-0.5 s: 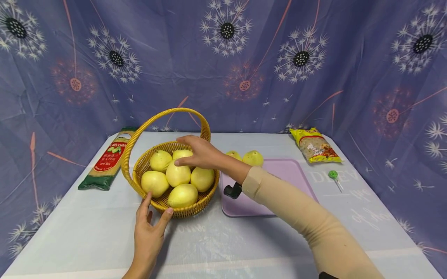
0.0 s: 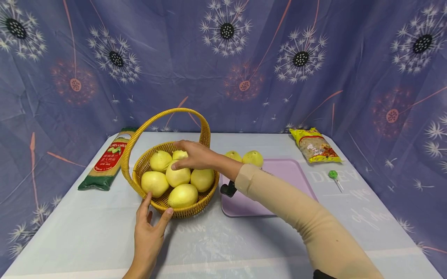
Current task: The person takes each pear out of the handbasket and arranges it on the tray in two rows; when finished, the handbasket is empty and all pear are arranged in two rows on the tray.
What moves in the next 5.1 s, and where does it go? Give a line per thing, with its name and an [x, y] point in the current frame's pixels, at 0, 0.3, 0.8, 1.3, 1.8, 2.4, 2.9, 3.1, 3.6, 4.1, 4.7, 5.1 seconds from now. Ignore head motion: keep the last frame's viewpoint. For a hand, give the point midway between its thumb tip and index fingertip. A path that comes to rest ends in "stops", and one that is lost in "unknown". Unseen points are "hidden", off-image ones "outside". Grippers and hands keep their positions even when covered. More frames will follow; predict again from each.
yellow pear: [178, 174] [178, 174] [178, 174] [178, 174] [178, 174] [178, 174] [176, 174] [176, 174] [176, 174] [175, 174] [175, 170] [177, 165]
right hand: [171, 155] [171, 159] [171, 163] [171, 167] [170, 167] [170, 168] [169, 172] [169, 172] [171, 172] [170, 171] [170, 167] [172, 161]

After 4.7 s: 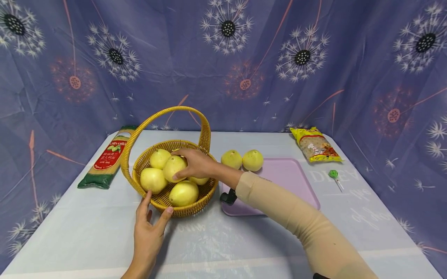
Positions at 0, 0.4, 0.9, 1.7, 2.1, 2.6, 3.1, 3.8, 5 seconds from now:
yellow pear: [175, 169] [177, 164] [184, 158] [204, 152] [214, 150] [229, 146] [243, 145] [256, 147] [272, 150]
right hand: [170, 166] [172, 160] [180, 155] [202, 149] [212, 147] [228, 143] [243, 141] [257, 143] [274, 146]

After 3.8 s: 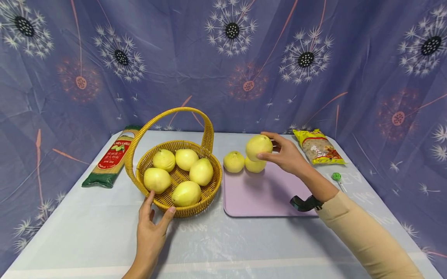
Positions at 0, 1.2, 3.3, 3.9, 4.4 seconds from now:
yellow pear: [259, 148] [275, 152] [276, 162] stops
right hand: [260, 144] [277, 148] [279, 158] stops

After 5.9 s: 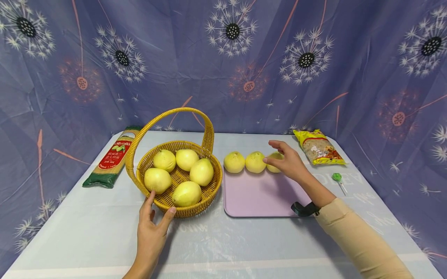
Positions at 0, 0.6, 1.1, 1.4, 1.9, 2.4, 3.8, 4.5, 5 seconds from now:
right hand: [267, 151] [249, 153] [235, 155] [228, 157] [216, 161] [207, 165] [186, 179] [181, 187] [181, 190]

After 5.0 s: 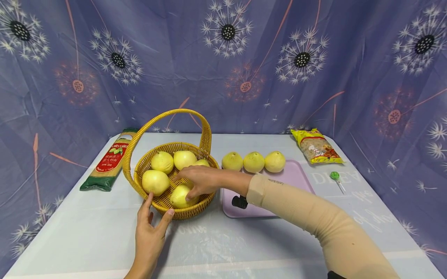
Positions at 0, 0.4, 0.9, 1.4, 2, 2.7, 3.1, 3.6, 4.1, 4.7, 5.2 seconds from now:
yellow pear: [184, 196] [183, 196] [182, 197] [182, 196] [184, 196] [186, 192] [187, 190] [188, 188] [189, 185] [191, 180] [195, 175]
right hand: [178, 192] [178, 195] [178, 199] [178, 199] [180, 198] [182, 194] [183, 191] [183, 188] [184, 185] [188, 179] [192, 175]

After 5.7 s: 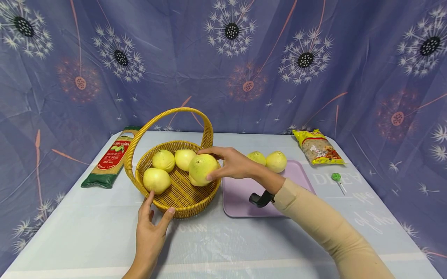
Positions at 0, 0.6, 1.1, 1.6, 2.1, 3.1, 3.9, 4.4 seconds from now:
yellow pear: [204, 168] [209, 161] [215, 157] [224, 151] [232, 148] [252, 143] [268, 143] [279, 144]
right hand: [201, 166] [208, 158] [215, 153] [223, 149] [232, 144] [252, 138] [269, 138] [280, 140]

